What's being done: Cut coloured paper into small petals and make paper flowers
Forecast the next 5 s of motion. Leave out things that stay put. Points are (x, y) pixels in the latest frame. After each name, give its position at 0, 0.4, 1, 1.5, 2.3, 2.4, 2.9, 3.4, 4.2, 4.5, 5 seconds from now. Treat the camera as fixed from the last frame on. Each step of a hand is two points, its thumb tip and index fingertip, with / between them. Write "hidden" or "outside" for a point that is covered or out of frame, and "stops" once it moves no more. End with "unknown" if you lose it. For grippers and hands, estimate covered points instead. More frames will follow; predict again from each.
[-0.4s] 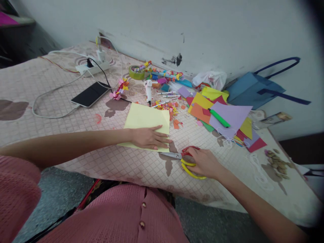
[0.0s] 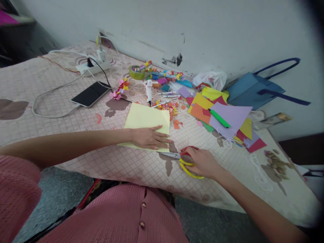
left hand: (158, 150)/(171, 150) (158, 150)/(171, 150) (157, 149)/(172, 148) (154, 148)/(167, 147) (154, 148)/(167, 147) (154, 147)/(167, 147) (154, 147)/(167, 146) (150, 145)/(163, 144) (150, 145)/(162, 145) (148, 150)/(163, 147) (149, 146)/(162, 145)

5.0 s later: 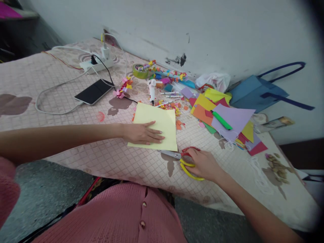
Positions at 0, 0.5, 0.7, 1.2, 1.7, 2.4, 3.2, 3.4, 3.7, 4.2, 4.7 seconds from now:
scissors with red and yellow handles: (183, 159) (184, 160) (183, 159) (182, 159) (181, 159) (178, 159) (177, 158) (178, 159) (175, 158) (173, 158) (171, 158)
right hand: (185, 163)/(186, 156) (185, 164)/(187, 155) (183, 162)/(185, 154) (183, 163)/(185, 154) (181, 162)/(183, 154) (178, 162)/(180, 154) (177, 161)/(179, 153) (177, 162)/(180, 154) (174, 161)/(177, 153) (172, 161)/(175, 152) (170, 161)/(172, 152)

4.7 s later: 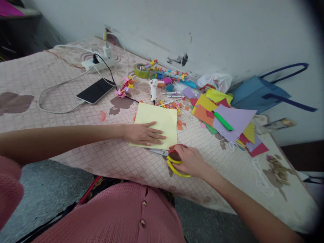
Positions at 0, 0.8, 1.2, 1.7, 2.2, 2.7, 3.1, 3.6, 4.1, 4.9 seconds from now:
left hand: (151, 146)/(165, 146) (151, 146)/(166, 145) (144, 139)/(159, 138) (142, 145)/(143, 143) (142, 144)/(145, 143) (141, 147)/(147, 140) (144, 143)/(146, 141) (144, 144)/(142, 142) (144, 140)/(142, 142) (144, 140)/(142, 141)

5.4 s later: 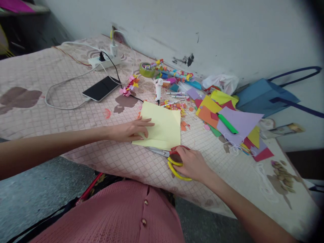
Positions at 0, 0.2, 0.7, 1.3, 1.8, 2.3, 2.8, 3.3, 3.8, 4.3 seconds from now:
scissors with red and yellow handles: (172, 159) (170, 158) (168, 157) (168, 157) (167, 157) (165, 156) (166, 155) (164, 155) (161, 154) (158, 152)
left hand: (143, 139)/(145, 140) (142, 140)/(146, 140) (143, 140)/(148, 143) (142, 141)/(151, 144) (142, 140)/(150, 143) (142, 138)/(149, 137) (142, 138)/(144, 140) unknown
right hand: (172, 162)/(175, 153) (170, 161)/(174, 152) (168, 160)/(171, 151) (168, 160)/(171, 151) (168, 160)/(170, 151) (166, 159)/(168, 149) (166, 160)/(168, 150) (164, 159)/(166, 150) (163, 159)/(164, 149) (161, 158)/(162, 148)

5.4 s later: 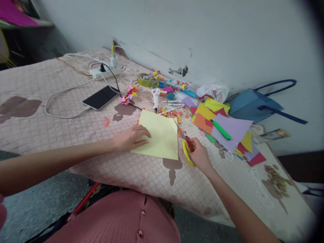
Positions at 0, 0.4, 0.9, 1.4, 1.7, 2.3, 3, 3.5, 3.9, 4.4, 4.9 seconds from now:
scissors with red and yellow handles: (186, 143) (180, 126) (204, 118) (224, 104) (202, 117) (200, 125) stops
pale yellow paper sheet: (157, 135) (158, 134) (177, 127) (200, 109) stops
pale yellow paper strip: hidden hidden (179, 151) (169, 134) (168, 132) (173, 137) (179, 128) (177, 131) (175, 133) (173, 130) (176, 131)
left hand: (148, 142)/(151, 139) (154, 151)/(156, 147) (168, 147)/(167, 146) (177, 131)/(169, 133) (174, 128)/(168, 131) (175, 138)/(168, 139) (170, 131)/(178, 124) (176, 137)/(173, 138) (177, 140)/(170, 135) (176, 138)/(171, 130) (176, 138)/(170, 140)
right hand: (180, 148)/(186, 144) (177, 129)/(181, 126) (199, 118)/(200, 117) (223, 102)/(226, 102) (203, 117)/(206, 116) (185, 138)/(177, 130) (184, 132)/(182, 120) (185, 131)/(177, 124) (182, 134)/(173, 127) (177, 134)/(173, 134) (176, 133)/(176, 135)

